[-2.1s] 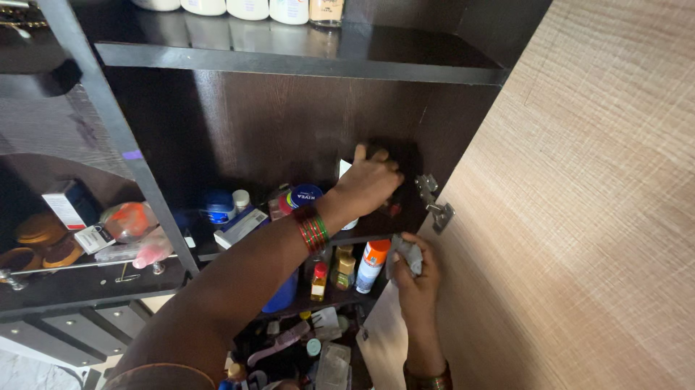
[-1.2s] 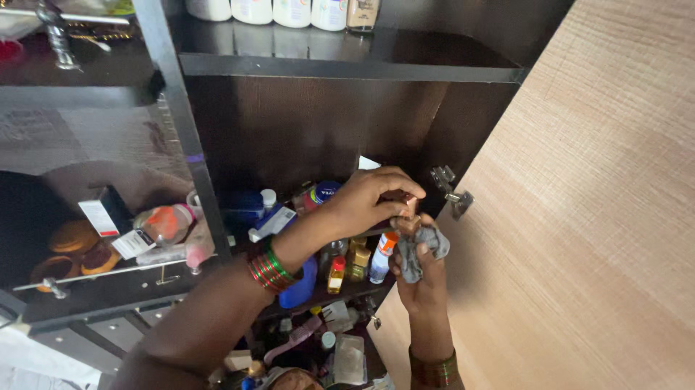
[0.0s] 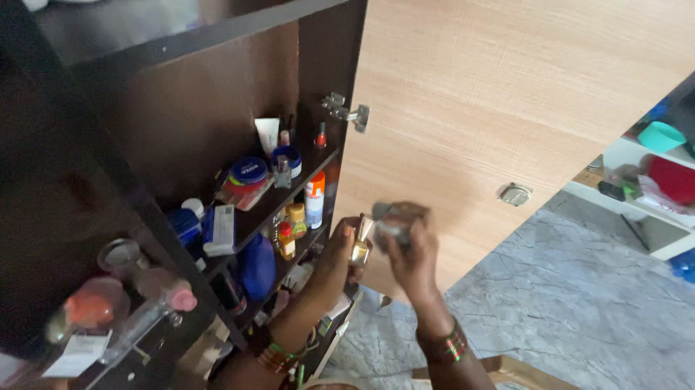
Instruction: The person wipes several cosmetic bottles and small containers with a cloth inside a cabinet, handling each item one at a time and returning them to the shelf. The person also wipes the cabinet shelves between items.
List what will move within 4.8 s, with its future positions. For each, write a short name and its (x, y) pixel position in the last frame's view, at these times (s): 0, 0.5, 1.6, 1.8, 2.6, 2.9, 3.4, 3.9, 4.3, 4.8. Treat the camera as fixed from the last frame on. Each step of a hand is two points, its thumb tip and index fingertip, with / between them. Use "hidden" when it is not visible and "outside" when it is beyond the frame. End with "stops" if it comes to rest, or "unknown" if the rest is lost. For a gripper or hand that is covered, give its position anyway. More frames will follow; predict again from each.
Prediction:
grey wiping cloth: (391, 225) (441, 205) (453, 202) (467, 193) (476, 192) (474, 193) (449, 212) (441, 218) (453, 204) (466, 191)
small brown cosmetic bottle with copper cap: (362, 242) (398, 221) (421, 196) (422, 198) (425, 198) (424, 197) (427, 194) (423, 193) (426, 197) (430, 201)
left hand: (346, 226)/(368, 227) (392, 211)/(400, 219) (424, 185)/(424, 195) (417, 187)/(424, 194) (433, 189)/(427, 191) (426, 191)/(431, 188) (424, 192)/(432, 186) (419, 190)/(431, 184) (422, 193)/(434, 191) (435, 196)/(435, 198)
right hand: (383, 228)/(391, 216) (430, 210)/(440, 197) (453, 211)/(453, 199) (461, 204)/(462, 190) (468, 205)/(469, 192) (463, 208)/(465, 192) (456, 220)/(454, 212) (440, 230)/(439, 216) (461, 217)/(453, 202) (468, 211)/(462, 193)

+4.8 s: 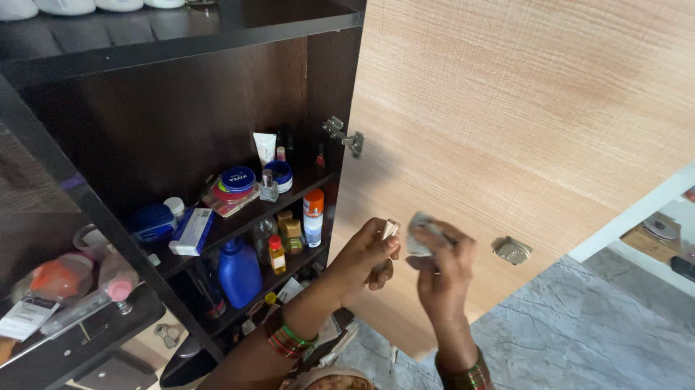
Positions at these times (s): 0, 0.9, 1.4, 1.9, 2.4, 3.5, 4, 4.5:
grey wiping cloth: (425, 235) (373, 245) (410, 235) (402, 242) (386, 241) (395, 241) (396, 249) (389, 240)
small brown cosmetic bottle with copper cap: (388, 238) (364, 223) (370, 228) (371, 221) (375, 223) (369, 231) (366, 230) (362, 244)
left hand: (391, 234)/(397, 236) (362, 218)/(373, 220) (357, 211)/(378, 208) (364, 211)/(376, 211) (364, 216)/(384, 215) (354, 214)/(378, 222) (355, 217)/(370, 217) (351, 218)/(364, 218)
right hand: (427, 257)/(416, 235) (394, 253)/(379, 235) (415, 249)/(403, 227) (407, 251)/(398, 233) (400, 253)/(391, 228) (401, 248)/(387, 231) (396, 258)/(381, 246) (396, 251)/(381, 236)

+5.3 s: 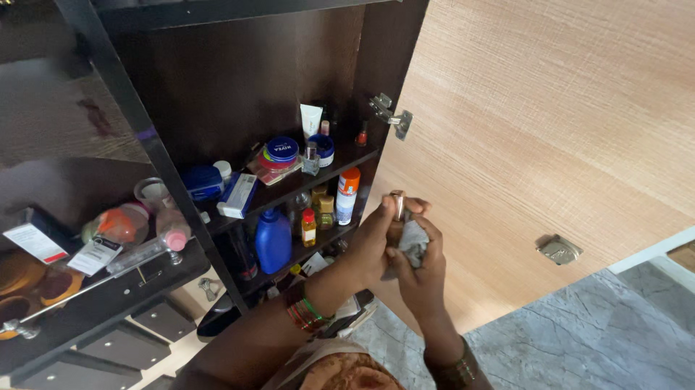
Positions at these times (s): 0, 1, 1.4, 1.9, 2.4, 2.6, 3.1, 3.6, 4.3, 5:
grey wiping cloth: (410, 243) (378, 255) (336, 254) (309, 245) (320, 180) (347, 138) (342, 39) (363, 96) (341, 8) outside
small brown cosmetic bottle with copper cap: (396, 218) (358, 239) (321, 260) (304, 234) (318, 186) (338, 157) outside outside outside outside
left hand: (384, 198)/(415, 208) (359, 261)/(361, 212) (326, 287)/(324, 200) (277, 256)/(303, 192) (293, 156)/(321, 175) (306, 122)/(336, 134) (314, 53)/(327, 51) (347, 94)/(341, 66) (315, 10)/outside outside
right hand: (394, 249)/(415, 219) (359, 267)/(372, 243) (342, 264)/(327, 246) (315, 236)/(297, 201) (302, 193)/(301, 162) (331, 163)/(335, 129) outside outside outside outside

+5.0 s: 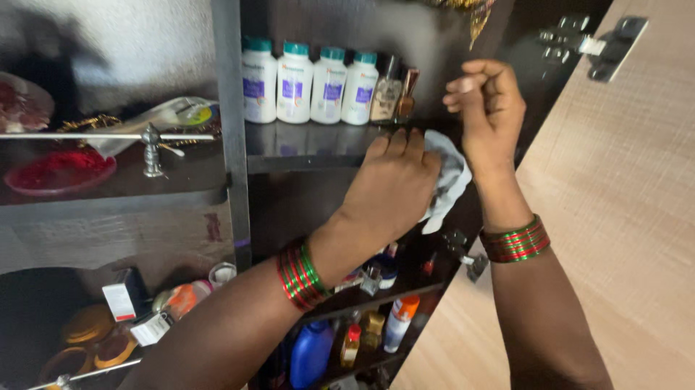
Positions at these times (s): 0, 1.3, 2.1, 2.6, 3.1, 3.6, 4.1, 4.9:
grey wiping cloth: (446, 179) (471, 296) (423, 314) (425, 327) (476, 319) (437, 353) outside outside
red nail polish bottle with black cap: (429, 263) (429, 263) (429, 263) (434, 273) (440, 286) (441, 336) hidden hidden
left hand: (425, 172)/(420, 160) (425, 257)/(429, 253) (434, 253)/(432, 249) (435, 260)/(432, 262) (439, 284)/(443, 266) (417, 333)/(426, 328) (389, 380)/(418, 374) outside
right hand: (465, 82)/(466, 70) (464, 305)/(464, 293) (425, 328)/(413, 309) (423, 340)/(417, 322) (461, 338)/(469, 314) (421, 348)/(439, 320) outside/(425, 389) outside

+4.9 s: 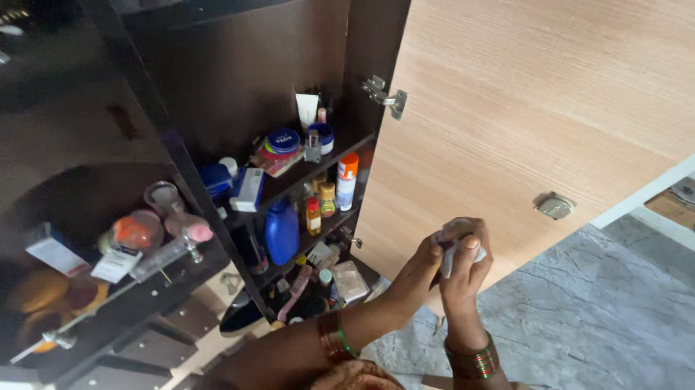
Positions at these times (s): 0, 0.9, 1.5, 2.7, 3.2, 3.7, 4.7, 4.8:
grey wiping cloth: (456, 247) (536, 244) (536, 255) (488, 251) (518, 260) (478, 271) (556, 276) (557, 276)
red nail polish bottle with black cap: hidden (505, 239) (494, 214) (464, 222) (451, 229) (457, 231) (475, 232) (486, 243)
left hand: (434, 245)/(448, 232) (501, 241)/(502, 226) (506, 229)/(507, 203) (473, 238)/(478, 205) (449, 215)/(461, 199) (450, 217)/(470, 210) (479, 241)/(492, 229) (488, 251)/(498, 240)
right hand: (471, 240)/(450, 234) (539, 227)/(530, 219) (527, 252)/(541, 236) (484, 254)/(489, 227) (506, 258)/(534, 241) (469, 268)/(475, 250) (544, 266)/(550, 255) (538, 267)/(548, 258)

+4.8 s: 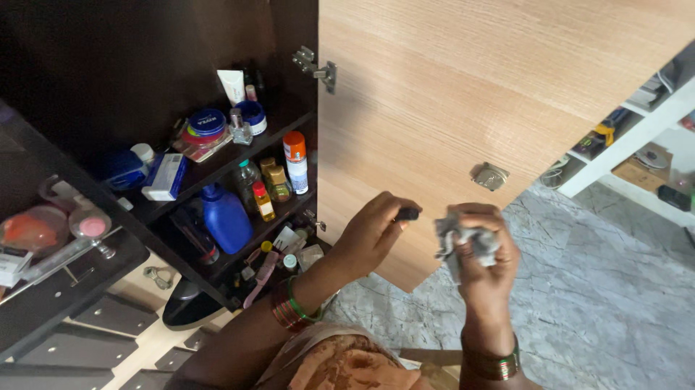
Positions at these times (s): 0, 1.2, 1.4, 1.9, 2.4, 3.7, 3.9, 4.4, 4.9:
grey wiping cloth: (467, 242) (448, 222) (445, 231) (459, 228) (442, 248) (450, 232) (462, 232) (474, 226) (481, 233)
red nail polish bottle with black cap: (405, 214) (407, 215) (407, 210) (407, 214) (409, 200) (429, 209) (436, 209) (429, 206) (449, 215)
left hand: (405, 222)/(414, 210) (411, 226)/(411, 204) (412, 226)/(411, 197) (410, 223)/(418, 212) (410, 205)/(417, 196) (422, 211)/(439, 197) (434, 226)/(443, 198) (427, 219)/(429, 194) (451, 233)/(454, 214)
right hand: (452, 234)/(456, 223) (434, 223)/(447, 196) (425, 234)/(439, 209) (446, 220)/(458, 205) (425, 241)/(436, 231) (440, 230)/(442, 214) (445, 227)/(458, 213) (454, 229)/(461, 216) (469, 226)/(475, 213)

